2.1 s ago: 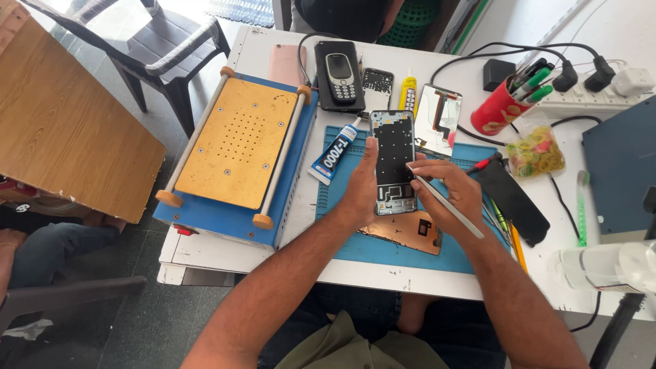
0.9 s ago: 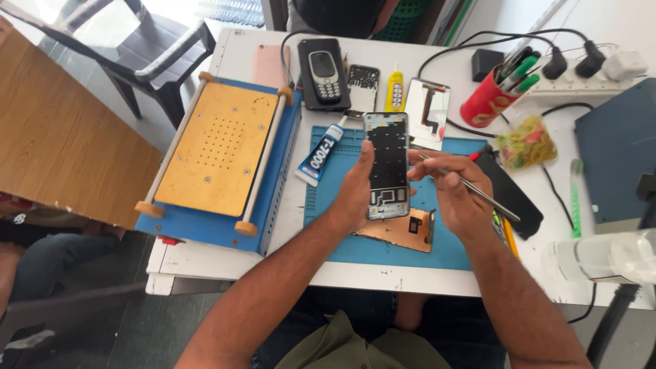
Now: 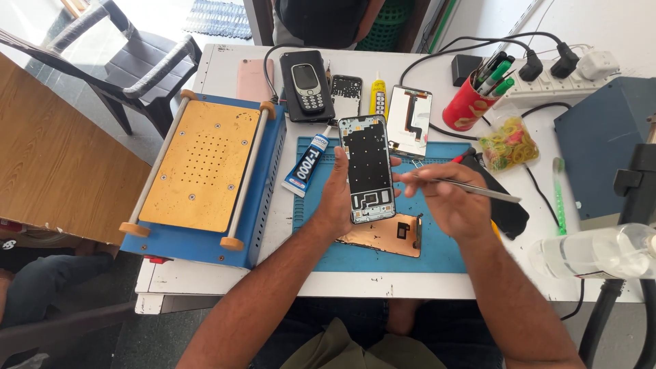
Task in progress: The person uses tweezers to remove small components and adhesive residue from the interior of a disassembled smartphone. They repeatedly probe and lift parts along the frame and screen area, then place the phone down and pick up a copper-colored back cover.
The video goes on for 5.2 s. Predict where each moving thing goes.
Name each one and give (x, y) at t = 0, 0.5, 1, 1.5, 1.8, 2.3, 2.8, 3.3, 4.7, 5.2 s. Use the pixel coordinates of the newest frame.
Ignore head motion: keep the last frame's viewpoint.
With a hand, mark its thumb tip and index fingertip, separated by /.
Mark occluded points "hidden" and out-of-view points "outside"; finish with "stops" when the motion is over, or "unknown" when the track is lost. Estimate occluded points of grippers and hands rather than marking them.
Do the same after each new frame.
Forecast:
disassembled smartphone frame: (367, 169) (372, 174) (384, 188) (383, 191) (384, 193) (386, 194) (387, 193) (387, 196) stops
thin metal pry tool: (466, 188) (454, 183) (423, 210) (411, 215) (413, 210) (417, 211) (416, 210) (414, 211) (425, 210) (427, 208)
left hand: (336, 148)/(385, 147) (346, 146)/(393, 156) (362, 158)/(393, 172) (363, 163)/(393, 180) (364, 166)/(392, 181) (366, 164)/(395, 182) (366, 166)/(399, 185) (368, 170)/(394, 187) (368, 174)/(400, 191) (370, 174)/(402, 193)
right hand: (444, 187)/(423, 175) (427, 174)/(408, 166) (390, 189)/(383, 176) (377, 202)/(379, 196) (378, 197)/(381, 188) (385, 192)/(390, 187) (383, 192)/(386, 187) (382, 189)/(385, 185) (387, 193)/(390, 186) (390, 189)/(392, 179)

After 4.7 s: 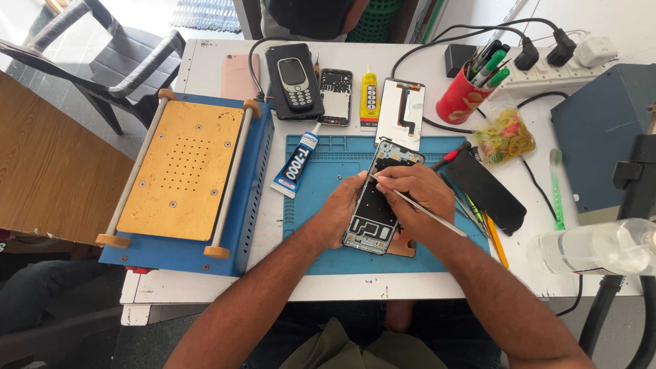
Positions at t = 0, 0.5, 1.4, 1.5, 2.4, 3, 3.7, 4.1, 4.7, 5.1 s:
disassembled smartphone frame: (382, 196) (383, 197) (382, 196) (382, 195) (386, 179) (385, 179) (385, 169) (384, 167) (367, 159) (354, 153)
thin metal pry tool: (420, 207) (422, 205) (422, 206) (422, 206) (436, 178) (404, 153) (412, 162) (403, 155) (426, 151) (436, 181)
left hand: (362, 171)/(395, 187) (364, 170)/(397, 189) (361, 168)/(395, 187) (361, 168)/(395, 186) (384, 177)/(385, 141) (389, 186)/(382, 142) (392, 187)/(381, 139) (393, 187)/(381, 137) (349, 156)/(377, 140) (319, 141)/(366, 128)
right hand: (381, 190)/(384, 183) (384, 186)/(386, 177) (380, 190)/(382, 181) (381, 187)/(384, 179) (394, 174)/(395, 166) (399, 170)/(394, 175) (395, 173)/(396, 163) (399, 171)/(394, 176) (419, 169)/(409, 171) (410, 194)/(408, 201)

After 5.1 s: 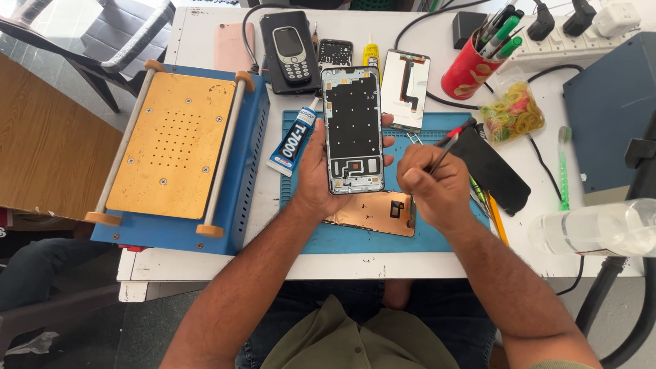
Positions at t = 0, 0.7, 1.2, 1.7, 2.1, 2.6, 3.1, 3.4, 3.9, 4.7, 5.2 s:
disassembled smartphone frame: (354, 130) (363, 132) (366, 133) (368, 138) (360, 135) (352, 131) (358, 132) (365, 134) (364, 130) (360, 126) (365, 129)
thin metal pry tool: (439, 159) (354, 214) (355, 219) (353, 224) (350, 222) (346, 220) (372, 202) (364, 207) (390, 202) (412, 206) (410, 206)
left hand: (318, 117)/(367, 103) (331, 123)/(379, 118) (334, 123)/(386, 126) (339, 126)/(388, 130) (330, 126)/(378, 127) (321, 123)/(371, 117) (331, 124)/(378, 119) (342, 131)/(376, 121) (331, 126)/(382, 117) (320, 120)/(376, 106) (326, 125)/(384, 114)
right hand: (411, 173)/(409, 180) (353, 204)/(348, 179) (349, 204)/(354, 180) (348, 212)/(356, 191) (343, 210)/(353, 191) (346, 212)/(349, 193) (363, 185)/(361, 170) (362, 183)/(362, 173) (374, 185)/(381, 181) (371, 209)/(372, 199) (367, 206)/(371, 203)

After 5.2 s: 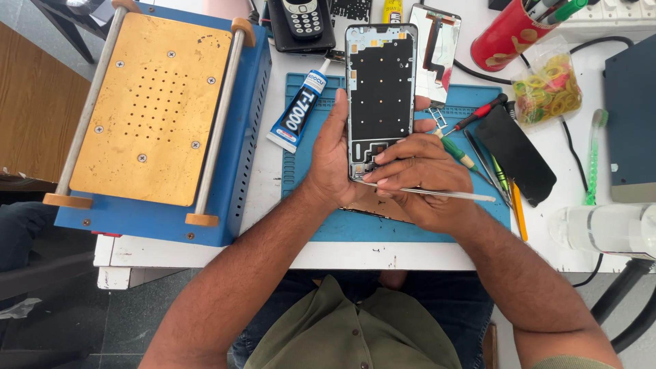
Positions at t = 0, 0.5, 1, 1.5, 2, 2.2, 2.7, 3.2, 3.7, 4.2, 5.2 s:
disassembled smartphone frame: (380, 101) (378, 111) (380, 115) (385, 120) (390, 121) (392, 120) (398, 118) (392, 125) (390, 129) stops
thin metal pry tool: (425, 192) (419, 209) (418, 222) (431, 197) (426, 224) (428, 233) (431, 219) (430, 202) (433, 196) (435, 203) (427, 198)
left hand: (335, 94)/(403, 85) (339, 101)/(404, 102) (339, 106)/(404, 100) (345, 106)/(405, 108) (347, 105)/(418, 119) (348, 108)/(417, 115) (353, 105)/(420, 112) (351, 108)/(413, 118) (348, 115)/(409, 122) stops
right hand: (377, 190)/(382, 187) (361, 207)/(377, 199) (359, 203)/(371, 195) (381, 200)/(384, 200) (370, 210)/(378, 209) (372, 208)/(372, 210) (373, 206)/(384, 204) (372, 210)/(382, 200) (379, 202)/(383, 200) (376, 206)/(382, 201) (389, 202)/(384, 206)

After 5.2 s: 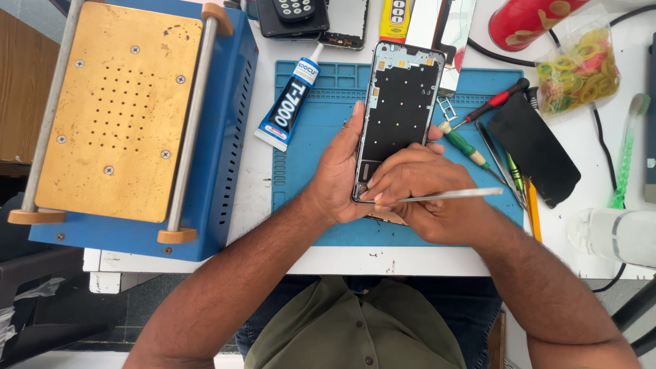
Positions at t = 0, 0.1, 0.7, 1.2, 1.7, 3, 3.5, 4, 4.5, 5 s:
disassembled smartphone frame: (398, 123) (397, 121) (393, 113) (369, 93) (359, 89) (352, 81) (347, 80) (347, 76) (347, 76) (334, 78)
thin metal pry tool: (433, 197) (433, 203) (427, 232) (424, 192) (389, 219) (386, 215) (406, 206) (391, 217) (388, 230) (401, 217)
left hand: (354, 104)/(421, 111) (352, 102)/(422, 110) (346, 95)/(418, 102) (317, 85)/(389, 74) (327, 92)/(374, 69) (323, 95)/(361, 63) (311, 87)/(370, 63) (327, 103)/(348, 51) (323, 97)/(362, 61) (311, 100)/(358, 66)
right hand: (392, 200)/(385, 205) (385, 203)/(382, 207) (367, 202)/(373, 203) (397, 170)/(385, 164) (368, 183)/(370, 172) (368, 173)/(374, 164) (374, 167)/(373, 161) (371, 172)/(375, 164) (370, 170)/(374, 164) (384, 153)/(381, 147)

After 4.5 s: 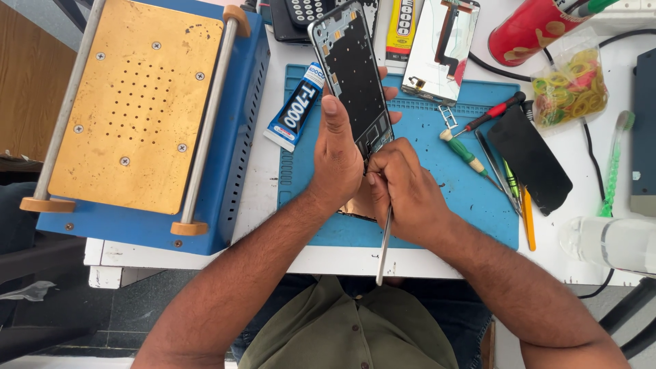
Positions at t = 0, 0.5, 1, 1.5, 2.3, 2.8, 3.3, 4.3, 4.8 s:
disassembled smartphone frame: (354, 82) (341, 84) (348, 77) (349, 84) (374, 93) (369, 91) (358, 89) (343, 96) (342, 91)
thin metal pry tool: (387, 234) (400, 221) (380, 220) (383, 216) (546, 187) (505, 181) (472, 174) (430, 162) (441, 162)
left hand: (331, 101)/(368, 69) (318, 103)/(363, 74) (341, 119)/(334, 58) (318, 101)/(366, 69) (320, 84)/(395, 74) (319, 82)/(390, 72) (302, 82)/(383, 70) (307, 100)/(366, 75) (314, 110)/(372, 76)
right hand: (371, 175)/(375, 168) (385, 158)/(384, 152) (367, 178)/(372, 170) (382, 173)/(390, 166) (546, 150)/(469, 183) (477, 161)/(462, 127) (426, 143)/(416, 144) (411, 150)/(417, 150) (400, 147)/(398, 142)

